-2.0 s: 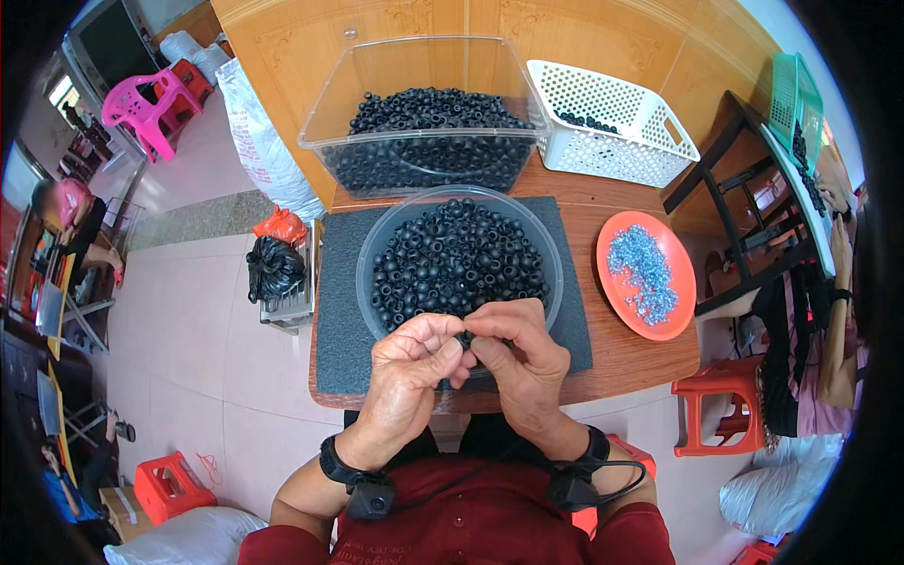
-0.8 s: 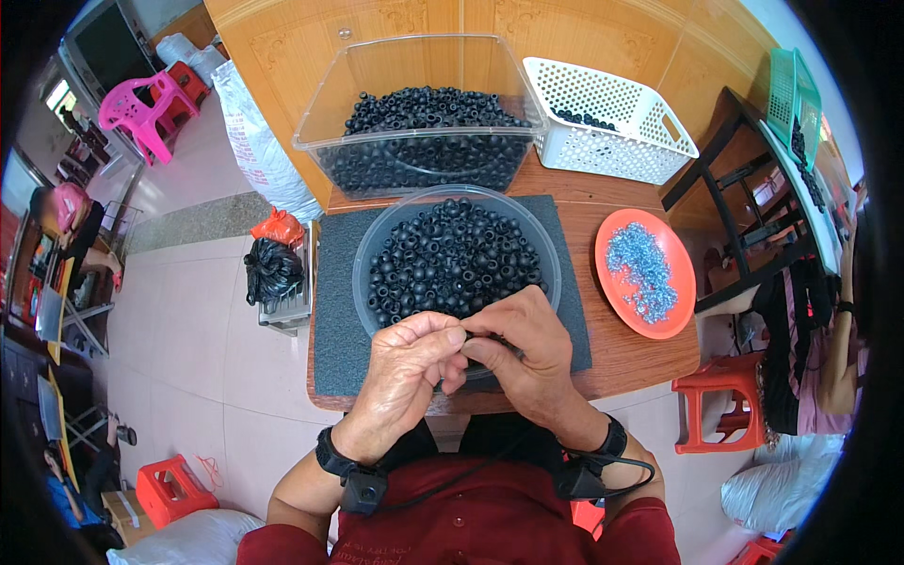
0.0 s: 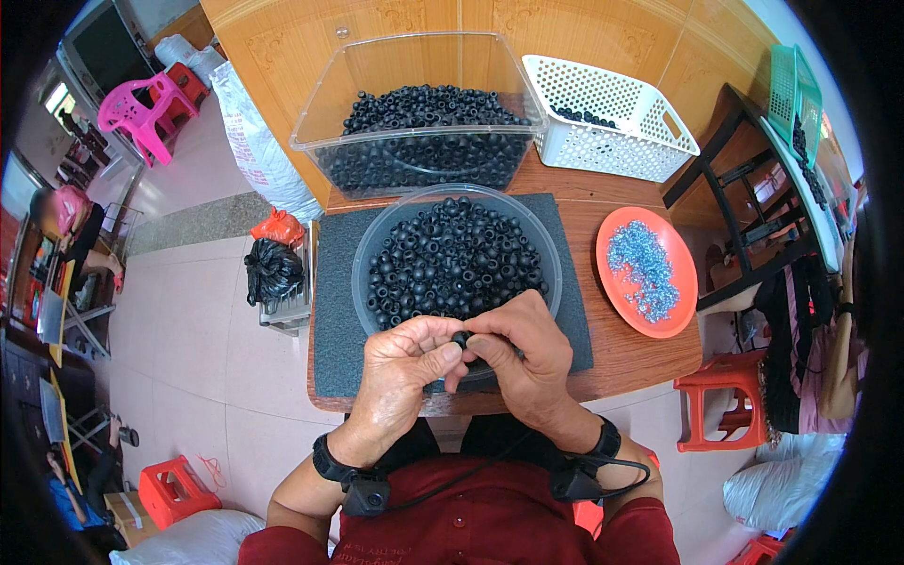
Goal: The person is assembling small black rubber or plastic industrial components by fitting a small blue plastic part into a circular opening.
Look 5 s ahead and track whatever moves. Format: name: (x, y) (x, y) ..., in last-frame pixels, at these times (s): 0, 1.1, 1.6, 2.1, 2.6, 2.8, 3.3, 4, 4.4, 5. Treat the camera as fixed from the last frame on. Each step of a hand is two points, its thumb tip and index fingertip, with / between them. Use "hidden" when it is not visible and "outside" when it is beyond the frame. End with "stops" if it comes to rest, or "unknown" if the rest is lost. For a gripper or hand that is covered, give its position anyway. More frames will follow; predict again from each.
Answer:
black round plastic component: (462, 339) (465, 339) (466, 337) (472, 341) (478, 346) (467, 337) (464, 334) (573, 129) hidden hidden
left hand: (461, 348)/(465, 327) (457, 344)/(467, 331) (455, 340)/(467, 325) (463, 338)/(472, 333) (464, 334)/(472, 330) (444, 324)/(462, 329) (448, 324)/(470, 347) (377, 301)/(384, 293) (418, 332)/(419, 307) (425, 338)/(420, 311)
right hand: (473, 342)/(476, 326) (474, 339)/(475, 323) (484, 337)/(477, 322) (483, 349)/(475, 328) (464, 350)/(472, 313) (466, 346)/(478, 313) (470, 356)/(472, 316) (570, 142)/(577, 133) (584, 109)/(597, 79) (547, 295)/(548, 283)

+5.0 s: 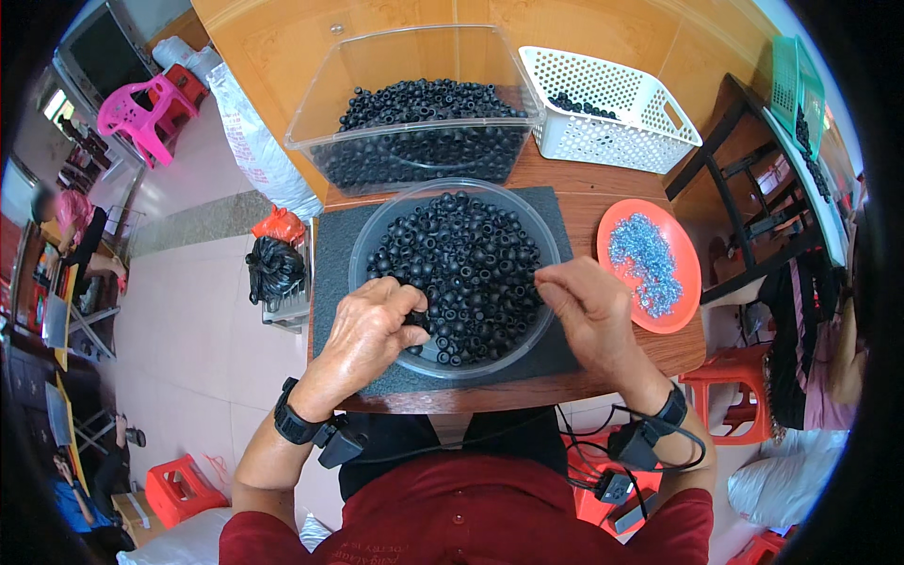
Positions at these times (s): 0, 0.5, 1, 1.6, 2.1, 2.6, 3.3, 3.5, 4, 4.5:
black round plastic component: (417, 319) (448, 327) (467, 342) (479, 342) (459, 334) (454, 333) (454, 328) (454, 326) (456, 327) (446, 328)
tiny blue insert: hidden hidden hidden hidden hidden hidden hidden (588, 276) (464, 326) hidden
left hand: (424, 334)/(418, 308) (439, 323)/(452, 317) (473, 355)/(467, 327) (481, 356)/(479, 332) (465, 341)/(458, 330) (461, 339)/(455, 328) (460, 334)/(454, 324) (455, 329)/(455, 318) (457, 336)/(458, 315) (455, 335)/(450, 316)
right hand: (547, 291)/(547, 278) (468, 345)/(470, 322) (483, 339)/(481, 328) (496, 333)/(491, 322) (522, 324)/(526, 315) (623, 272)/(620, 266) (623, 272)/(627, 273) (599, 285)/(598, 275) (473, 335)/(474, 321) (460, 326)/(464, 334)

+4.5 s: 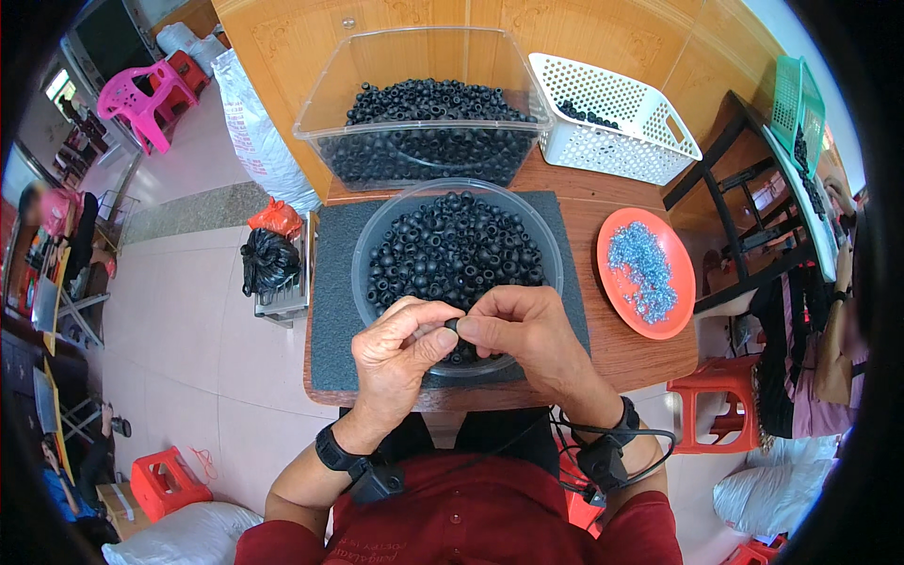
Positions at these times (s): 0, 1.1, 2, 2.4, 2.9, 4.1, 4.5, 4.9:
black round plastic component: (452, 326) (385, 299) (390, 300) (392, 301) (391, 299) (452, 324) (456, 329) (456, 332)
left hand: (460, 333)/(455, 315) (377, 301)/(383, 293) (385, 302)/(390, 291) (388, 304)/(391, 292) (387, 301)/(391, 293) (441, 326)/(446, 314) (444, 329)/(453, 320) (446, 333)/(454, 323)
right hand: (466, 324)/(469, 333) (451, 314)/(440, 310) (444, 322)/(442, 316) (452, 321)/(448, 310) (442, 323)/(442, 317) (465, 325)/(467, 307) (467, 331)/(468, 316) (471, 332)/(471, 317)

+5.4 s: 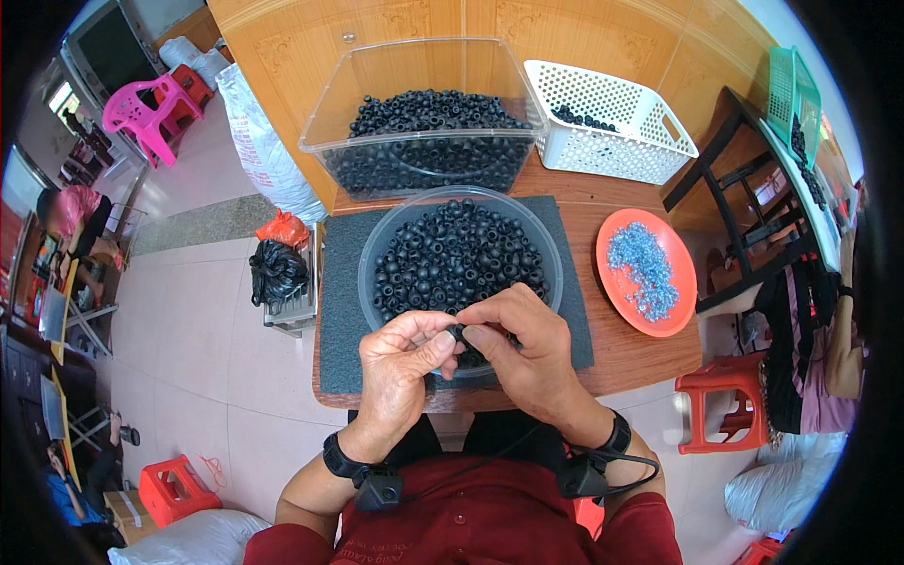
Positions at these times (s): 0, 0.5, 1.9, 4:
left hand: (449, 333)/(453, 321) (452, 334)/(454, 319) (447, 322)/(465, 338) (446, 338)/(441, 317)
right hand: (471, 332)/(472, 321) (473, 332)/(472, 319) (465, 343)/(475, 315) (554, 255)/(550, 246)

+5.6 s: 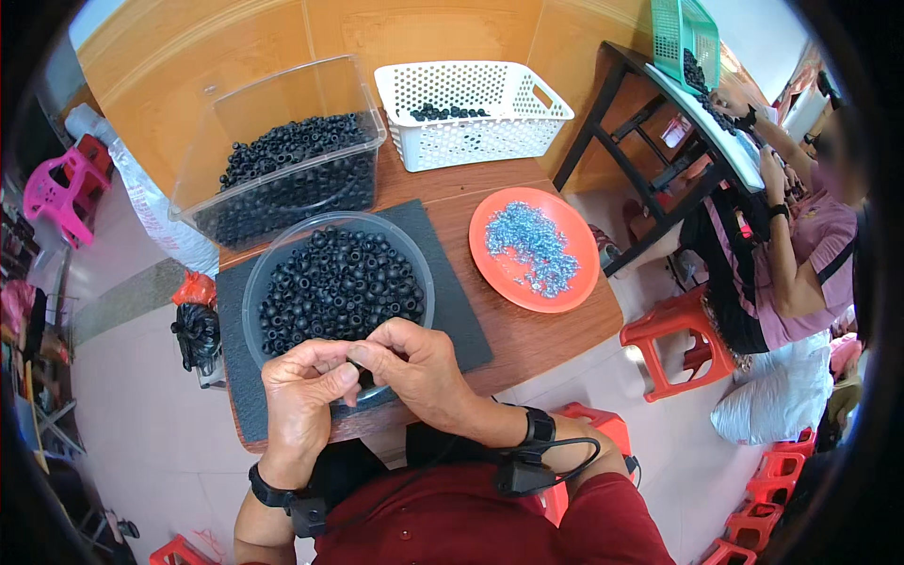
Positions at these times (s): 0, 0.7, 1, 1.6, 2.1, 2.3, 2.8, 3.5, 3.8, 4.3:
black round plastic component: (362, 373) (329, 350) (328, 347) (345, 358) (317, 339) (310, 340) (312, 342) (269, 339) (272, 343) (276, 342)
left hand: (363, 367)/(354, 351) (331, 352)/(329, 342) (326, 348)/(325, 341) (350, 368)/(345, 348) (321, 346)/(318, 325) (317, 346)/(312, 326) (312, 348)/(312, 329) (265, 344)/(270, 331) (268, 345)/(273, 336) (273, 345)/(276, 335)
right hand: (357, 348)/(367, 359) (512, 262)/(517, 258) (512, 259)/(517, 257) (360, 359)/(368, 356) (330, 343)/(344, 342) (317, 345)/(334, 339) (317, 328)/(329, 344) (346, 337)/(342, 336) stops

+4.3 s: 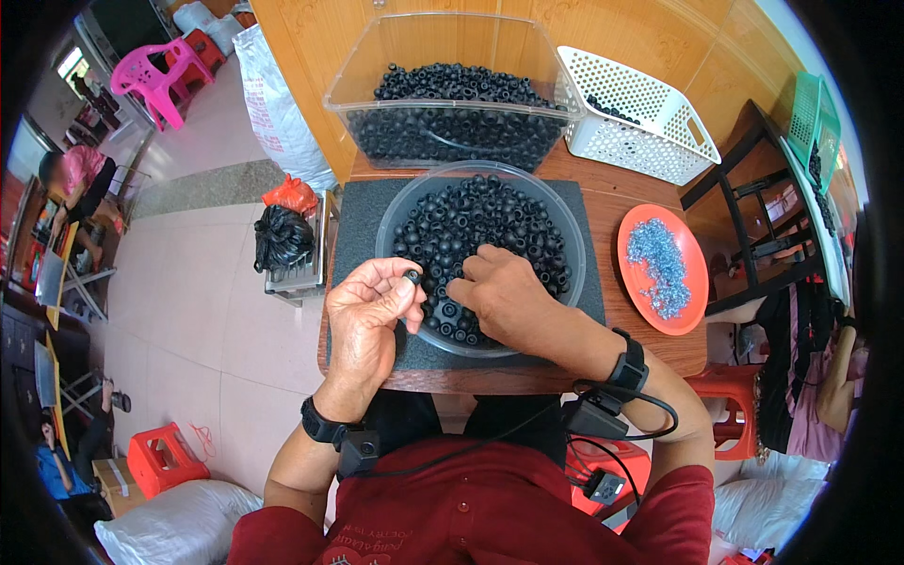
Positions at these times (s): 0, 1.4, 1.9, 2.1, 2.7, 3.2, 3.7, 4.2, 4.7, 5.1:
black round plastic component: (412, 277) (456, 283) (473, 305) (475, 307) (482, 310) (491, 315) (491, 322) (494, 310) (496, 308) (494, 318)
left hand: (410, 278)/(412, 269) (453, 289)/(457, 276) (468, 309)/(470, 292) (473, 312)/(473, 294) (478, 316)/(481, 301) (487, 320)/(492, 306) (487, 325)/(490, 310) (487, 311)/(491, 301) (479, 310)/(487, 303) (487, 306)/(492, 303)
right hand: (473, 303)/(466, 297) (468, 311)/(475, 295) (490, 305)/(493, 291) (490, 307)/(491, 293) (498, 313)/(503, 295) (511, 316)/(511, 300) (509, 320)/(509, 314) (511, 307)/(513, 295) (504, 326)/(516, 293) (487, 328)/(501, 298)

